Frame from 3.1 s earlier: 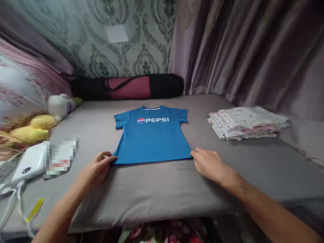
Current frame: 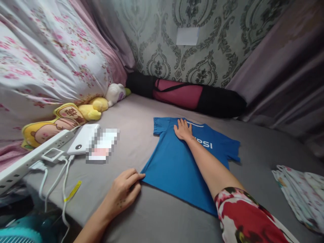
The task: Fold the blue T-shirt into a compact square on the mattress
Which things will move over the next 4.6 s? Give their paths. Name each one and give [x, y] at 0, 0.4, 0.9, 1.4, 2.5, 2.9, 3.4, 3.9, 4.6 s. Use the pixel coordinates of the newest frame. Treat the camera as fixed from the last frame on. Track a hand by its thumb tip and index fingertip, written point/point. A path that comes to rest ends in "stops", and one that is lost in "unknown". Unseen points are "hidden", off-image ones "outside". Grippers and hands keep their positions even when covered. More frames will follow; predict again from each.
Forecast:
blue Pepsi T-shirt: [190, 159] [190, 159] [191, 160] [190, 160] [196, 163] stops
left hand: [138, 181]/[147, 177] [138, 180]/[145, 177] [139, 176]/[143, 177] [136, 179]/[141, 175] [189, 143]/[192, 140] [188, 128]/[184, 124] [191, 128]/[183, 120] [190, 127]/[183, 120] [190, 125]/[187, 121]
right hand: [176, 125]/[179, 120] [160, 131]/[165, 124] [168, 130]/[170, 123] [153, 154]/[158, 141] [204, 142]/[206, 137] [200, 131]/[200, 126] [199, 130]/[202, 124] [197, 128]/[202, 125] [250, 157]/[242, 155]

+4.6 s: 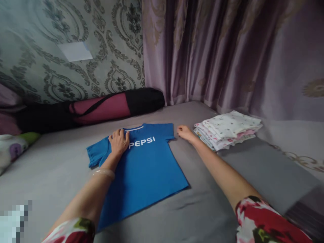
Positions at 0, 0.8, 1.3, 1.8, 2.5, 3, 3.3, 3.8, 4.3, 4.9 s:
blue Pepsi T-shirt: [141, 165] [141, 165] [139, 163] [144, 164] [137, 167] [137, 167] [136, 168] [137, 169] [137, 168] [134, 168]
left hand: [128, 133]/[124, 130] [162, 132]/[160, 127] [177, 127]/[168, 125] [167, 124]/[167, 125] [142, 127]/[141, 128] [143, 131]/[142, 130] [143, 133]/[138, 130] [142, 138]/[134, 132] [145, 139]/[147, 135] [143, 147]/[142, 142]
right hand: [178, 130]/[176, 131] [178, 171]/[180, 174] [178, 175]/[180, 177] [179, 181]/[178, 179] [168, 190]/[165, 194] [168, 191]/[164, 194] [169, 192]/[163, 195] [170, 189]/[168, 196] [150, 132]/[148, 129] [145, 133]/[148, 127]

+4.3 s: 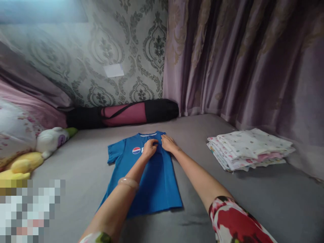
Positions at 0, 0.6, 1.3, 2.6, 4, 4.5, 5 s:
blue Pepsi T-shirt: [146, 172] [143, 171] [140, 173] [137, 174] stops
left hand: [156, 145]/[159, 142] [154, 152]/[154, 148] [176, 207]/[178, 206] [180, 198]/[178, 178] [170, 185]/[169, 177] [148, 171]/[151, 167] [152, 175]/[156, 170]
right hand: [162, 140]/[161, 136] [157, 140]/[160, 134] [162, 149]/[162, 142] [154, 139]/[159, 135] [155, 141]/[156, 136] [156, 157]/[159, 148] [161, 219]/[162, 194]

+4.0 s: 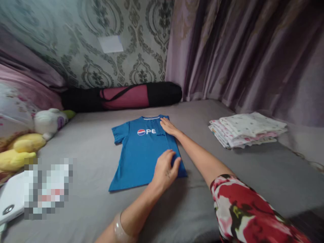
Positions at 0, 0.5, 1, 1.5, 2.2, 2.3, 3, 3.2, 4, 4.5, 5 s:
blue Pepsi T-shirt: [146, 151] [146, 151] [146, 151] [146, 151] [146, 151] [146, 151] [149, 154] [148, 152] [150, 150] [153, 149] [156, 150]
left hand: [178, 159]/[177, 154] [157, 148]/[159, 145] [161, 151]/[164, 148] [181, 169]/[183, 161] [182, 168]/[183, 160] [183, 168]/[184, 160] [120, 152]/[120, 154] [119, 155]/[118, 159] [123, 160]/[120, 162] [132, 157]/[132, 157] [144, 167]/[144, 161]
right hand: [160, 123]/[160, 119] [162, 138]/[164, 130] [172, 185]/[170, 167] [164, 127]/[166, 122] [158, 122]/[161, 117] [157, 124]/[160, 118] [147, 124]/[148, 123] [125, 130]/[125, 132] [120, 128]/[119, 128] [140, 120]/[141, 121] unknown

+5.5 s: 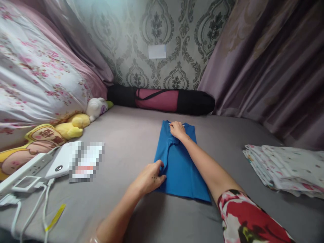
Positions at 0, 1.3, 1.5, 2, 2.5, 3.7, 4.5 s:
left hand: [164, 177]/[165, 170] [158, 181]/[161, 180] [159, 182]/[161, 180] [157, 180]/[161, 179] [163, 180]/[161, 180] [162, 181]/[161, 181] [161, 193]/[158, 182]
right hand: [172, 126]/[170, 126] [164, 120]/[166, 124] [171, 128]/[172, 127] [170, 123]/[170, 123] [165, 122]/[164, 121] [177, 125]/[179, 124] [155, 129]/[160, 123]

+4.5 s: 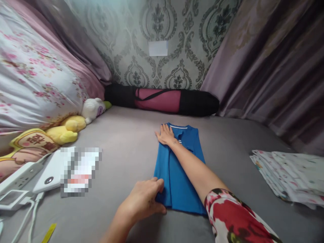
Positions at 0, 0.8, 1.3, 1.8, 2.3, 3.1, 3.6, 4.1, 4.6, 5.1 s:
left hand: [165, 209]/[162, 196] [143, 159]/[144, 160] [166, 179]/[167, 166] [178, 149]/[178, 149] [179, 148]/[174, 144] [172, 143]/[174, 144] [171, 146]/[169, 137] [162, 134]/[168, 130] [163, 128]/[166, 128] [165, 129]/[165, 127]
right hand: [156, 132]/[162, 126] [150, 164]/[156, 150] [211, 208]/[206, 173] [237, 164]/[229, 164] [181, 150]/[182, 146] [183, 136]/[183, 143] [178, 135]/[180, 135] [178, 133]/[177, 134] [169, 140]/[166, 142] [175, 143]/[174, 139]

